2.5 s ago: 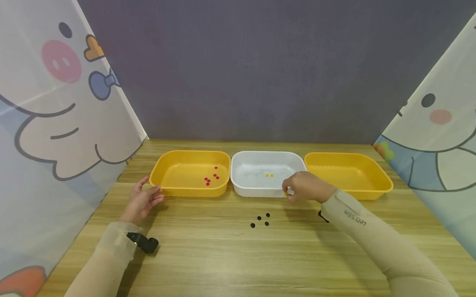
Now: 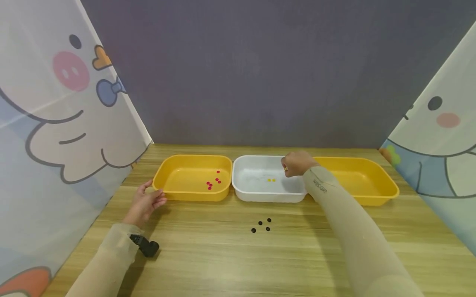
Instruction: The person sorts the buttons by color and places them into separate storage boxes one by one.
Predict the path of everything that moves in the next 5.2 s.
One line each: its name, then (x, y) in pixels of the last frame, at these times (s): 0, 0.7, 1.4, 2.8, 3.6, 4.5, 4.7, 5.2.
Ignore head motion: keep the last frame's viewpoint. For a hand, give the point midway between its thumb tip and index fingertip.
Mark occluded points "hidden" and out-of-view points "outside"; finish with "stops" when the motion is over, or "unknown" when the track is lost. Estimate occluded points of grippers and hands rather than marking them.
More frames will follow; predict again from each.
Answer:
yellow button: (286, 169) (285, 168) (280, 180) stops
right hand: (290, 173) (287, 172) (286, 167) (273, 217) (271, 235) stops

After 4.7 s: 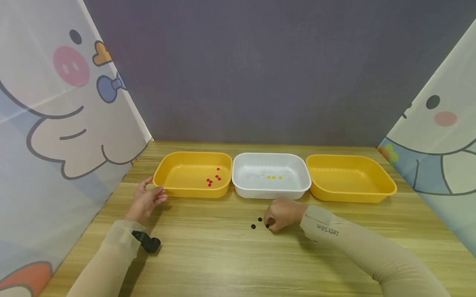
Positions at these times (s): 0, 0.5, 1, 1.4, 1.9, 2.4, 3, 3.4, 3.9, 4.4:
black button: (268, 226) (267, 226) (267, 226) (268, 214) (270, 207) (275, 198) (285, 187) (292, 181) (302, 175) (314, 174)
right hand: (270, 231) (270, 232) (273, 231) (271, 219) (274, 212) (279, 202) (288, 191) (297, 186) (307, 179) (319, 179)

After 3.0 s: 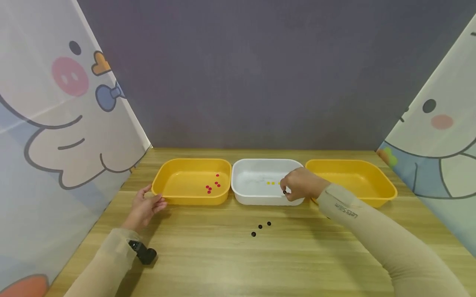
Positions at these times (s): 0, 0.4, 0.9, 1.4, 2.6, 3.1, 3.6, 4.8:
black button: (285, 192) (291, 187) (301, 180) (313, 179) (328, 174) (322, 171) (323, 169) (316, 183)
right hand: (288, 196) (296, 191) (307, 184) (319, 184) (333, 179) (327, 175) (327, 173) (323, 177)

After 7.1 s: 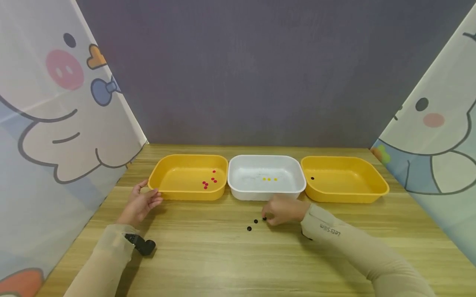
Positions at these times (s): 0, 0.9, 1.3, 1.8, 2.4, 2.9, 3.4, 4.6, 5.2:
black button: (265, 219) (265, 218) (265, 219) (265, 219) (268, 212) (273, 203) (283, 195) (303, 177) (313, 169)
right hand: (266, 224) (268, 225) (269, 224) (270, 225) (273, 218) (277, 208) (288, 200) (307, 182) (318, 175)

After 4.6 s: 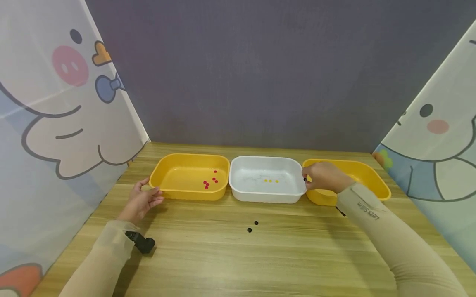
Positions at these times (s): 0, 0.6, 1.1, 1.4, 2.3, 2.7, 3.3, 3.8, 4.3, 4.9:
black button: (305, 179) (315, 172) (319, 169) (322, 168) (324, 168) (317, 183) stops
right hand: (309, 184) (320, 178) (324, 174) (327, 173) (329, 173) (327, 174) (310, 181) (294, 188) (284, 195) (276, 208)

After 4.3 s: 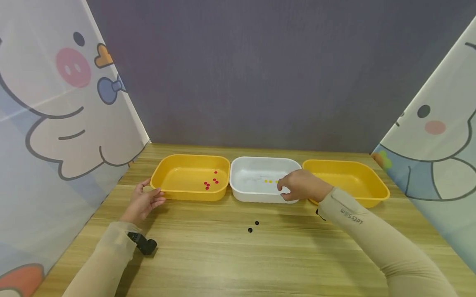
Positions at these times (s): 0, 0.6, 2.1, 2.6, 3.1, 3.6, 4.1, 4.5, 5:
black button: (257, 223) (257, 223) (257, 222) (258, 223) (257, 223) (259, 221) (265, 219) (268, 212) (273, 204)
right hand: (284, 195) (276, 208) (260, 227) (262, 228) (262, 227) (263, 228) (270, 225) (273, 219) (277, 209)

